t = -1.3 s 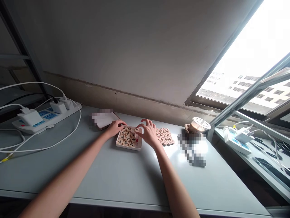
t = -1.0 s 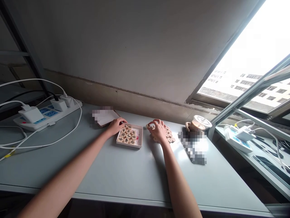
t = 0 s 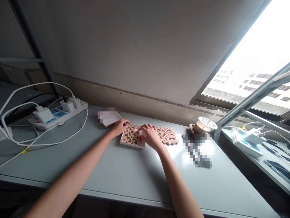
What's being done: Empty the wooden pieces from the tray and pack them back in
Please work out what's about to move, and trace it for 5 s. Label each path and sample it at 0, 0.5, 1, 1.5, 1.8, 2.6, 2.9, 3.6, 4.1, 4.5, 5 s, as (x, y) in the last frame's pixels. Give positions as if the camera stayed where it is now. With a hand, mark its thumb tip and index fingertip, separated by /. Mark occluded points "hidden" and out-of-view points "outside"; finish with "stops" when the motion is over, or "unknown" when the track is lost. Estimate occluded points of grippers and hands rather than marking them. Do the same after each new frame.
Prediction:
white square tray: (133, 137) (133, 137) (133, 137) (133, 137) (133, 137) (133, 137) (133, 137) (133, 137) (133, 137) (133, 137) (132, 144)
folded red-printed chessboard sheet: (140, 138) (140, 138) (140, 138) (140, 138) (140, 138) (140, 138) (140, 138) (140, 138) (140, 138) (140, 138) (137, 147)
round wooden chess piece 2: (137, 133) (148, 130) hidden hidden hidden hidden hidden hidden hidden hidden hidden
round wooden chess piece 3: (136, 137) (136, 137) (136, 135) (149, 128) (150, 130) hidden hidden hidden hidden hidden hidden
round wooden chess piece 4: (135, 142) (135, 142) (135, 142) (135, 142) (135, 142) (135, 142) (135, 142) (135, 142) (147, 135) (153, 138) hidden
round wooden chess piece 5: (132, 128) (132, 128) (132, 128) (132, 128) (132, 128) (132, 128) (132, 128) (132, 128) (132, 128) (132, 128) (133, 134)
round wooden chess piece 7: (131, 137) (131, 137) (131, 137) (131, 137) (131, 137) (131, 137) (131, 137) (131, 137) (131, 137) (131, 137) (129, 143)
round wooden chess piece 8: (130, 141) (130, 141) (130, 141) (130, 141) (130, 141) (130, 141) (130, 141) (130, 141) (130, 141) (130, 141) (126, 148)
round wooden chess piece 12: (124, 140) (124, 140) (124, 140) (124, 140) (124, 140) (124, 140) (124, 140) (124, 140) (124, 140) (124, 140) (121, 145)
right hand: (140, 135)/(138, 132) (148, 130)/(148, 129) (139, 131)/(138, 127) (151, 126)/(149, 127) (153, 129)/(151, 131) (139, 141)/(135, 137) (142, 138)/(141, 134) (145, 140)/(141, 136) (147, 139)/(146, 136) (156, 142)/(154, 140) (148, 136)/(145, 135)

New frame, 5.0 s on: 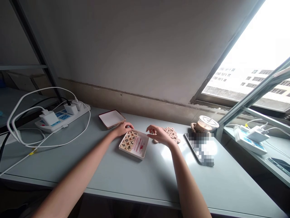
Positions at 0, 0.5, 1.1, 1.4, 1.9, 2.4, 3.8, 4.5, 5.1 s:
white square tray: (134, 144) (132, 149) stops
folded red-printed chessboard sheet: (139, 146) (137, 152) (137, 151) (137, 151) (136, 150) (136, 150) (136, 149) stops
round wooden chess piece 5: (135, 134) (135, 137) (149, 128) hidden hidden hidden hidden hidden hidden
round wooden chess piece 6: (133, 139) (132, 142) (132, 141) (132, 142) (140, 132) (150, 129) hidden hidden hidden
round wooden chess piece 7: (131, 143) (129, 147) (129, 146) (129, 147) (129, 147) (129, 147) (149, 132) hidden hidden
round wooden chess piece 8: (128, 148) (126, 152) (126, 152) (126, 152) (126, 152) (126, 152) (126, 152) (126, 152) (150, 137)
right hand: (149, 136)/(147, 134) (135, 140)/(134, 136) (151, 128)/(150, 127) (142, 134)/(140, 129) (140, 134)/(140, 131) (150, 132)/(149, 129) (150, 135)/(148, 134) (130, 156)/(126, 147) (151, 139)/(149, 136)

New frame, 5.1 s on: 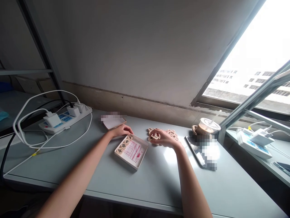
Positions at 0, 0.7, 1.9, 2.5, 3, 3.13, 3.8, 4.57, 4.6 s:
white square tray: (131, 152) (131, 152) (131, 157) stops
folded red-printed chessboard sheet: (134, 152) (133, 153) (132, 157) (130, 158) (132, 156) (132, 156) (129, 159) (131, 157) (131, 157)
round wooden chess piece 9: (129, 138) (129, 139) (147, 130) stops
round wooden chess piece 10: (126, 142) (126, 142) (126, 145) (126, 145) (147, 132) (146, 132) hidden hidden hidden
round wooden chess piece 11: (123, 147) (123, 147) (122, 149) (122, 149) (121, 149) (121, 149) (124, 148) (147, 135) (147, 134)
right hand: (152, 141)/(150, 138) (154, 145)/(152, 143) (146, 130)/(146, 128) (126, 149)/(126, 143) (147, 132)/(147, 129) (144, 133)/(143, 132) (125, 150)/(125, 144) (146, 137)/(144, 132) (146, 137)/(144, 132)

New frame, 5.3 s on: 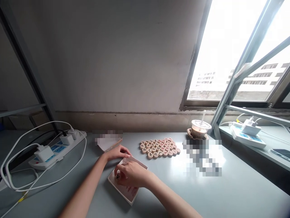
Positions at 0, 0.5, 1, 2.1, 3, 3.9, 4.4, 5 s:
white square tray: (127, 180) (128, 179) (128, 179) (129, 178) (127, 176) (127, 171) stops
folded red-printed chessboard sheet: (129, 190) (130, 179) (130, 178) (130, 178) (152, 164) (161, 208) (126, 165) (125, 172)
round wooden chess piece 12: (118, 177) (143, 149) (145, 156) hidden hidden hidden hidden hidden
left hand: (130, 157)/(131, 157) (131, 157)/(132, 157) (130, 158)/(132, 157) (131, 157)/(132, 157) (129, 156)/(130, 156) (130, 149)/(132, 149) (128, 145)/(129, 140) (127, 160)/(132, 148)
right hand: (120, 182)/(117, 175) (142, 153)/(142, 151) (146, 161)/(144, 155) (138, 152)/(136, 149) (149, 159)/(149, 157) (160, 193)/(162, 190) (130, 157)/(134, 161) (132, 164)/(134, 165)

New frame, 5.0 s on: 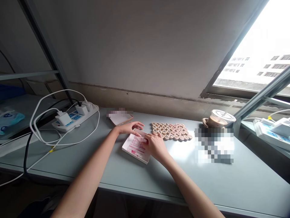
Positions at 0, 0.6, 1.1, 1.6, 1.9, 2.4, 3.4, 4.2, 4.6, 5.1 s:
white square tray: (138, 148) (137, 148) (138, 147) (139, 150) (142, 151) (152, 153) stops
folded red-printed chessboard sheet: (137, 147) (136, 148) (138, 147) (138, 150) (141, 151) (149, 154) stops
round wooden chess piece 13: hidden hidden hidden (158, 137) (160, 135) (141, 138) (141, 140) stops
round wooden chess piece 14: hidden hidden hidden hidden hidden hidden (162, 135) (148, 139) stops
round wooden chess piece 15: hidden hidden hidden hidden hidden hidden hidden hidden (167, 136) (157, 139)
left hand: (140, 137)/(144, 127) (138, 142)/(146, 132) (137, 138)/(139, 132) (137, 136)/(134, 135) (141, 137)/(138, 136) (144, 134)/(141, 137) (145, 140)/(145, 137) (147, 136)/(147, 136) (150, 140)/(149, 137) (148, 140)/(149, 138)
right hand: (144, 142)/(145, 143) (143, 142)/(143, 141) (157, 135)/(157, 132) (157, 139)/(156, 135) (159, 134)/(160, 132) (141, 141)/(142, 138) (163, 138)/(160, 135) (147, 142)/(148, 140) (168, 137)/(167, 136) (157, 141)/(157, 140)

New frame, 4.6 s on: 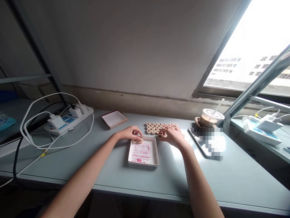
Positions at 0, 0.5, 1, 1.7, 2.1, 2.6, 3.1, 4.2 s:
white square tray: (143, 152) (144, 152) (145, 151) (143, 150) (143, 150) (143, 151) (142, 150) (139, 147)
round wooden chess piece 15: (160, 136) (149, 139) (145, 139) (144, 140) (144, 139) (143, 140) (144, 140) (140, 136)
round wooden chess piece 16: hidden hidden hidden (164, 136) (159, 134) (150, 139) (149, 140) hidden
round wooden chess piece 17: hidden hidden hidden hidden hidden hidden (159, 130) (131, 142)
left hand: (142, 140)/(143, 137) (141, 140)/(142, 138) (143, 138)/(144, 136) (144, 141)/(145, 137) (144, 140)/(145, 137) (144, 140)/(145, 137) (144, 139)/(145, 137) (137, 133)/(138, 135)
right hand: (161, 137)/(160, 135) (149, 141)/(149, 139) (148, 138)/(149, 139) (165, 136)/(163, 133) (158, 136)/(159, 135) (151, 141)/(150, 139) (158, 131)/(157, 128) (131, 144)/(133, 141)

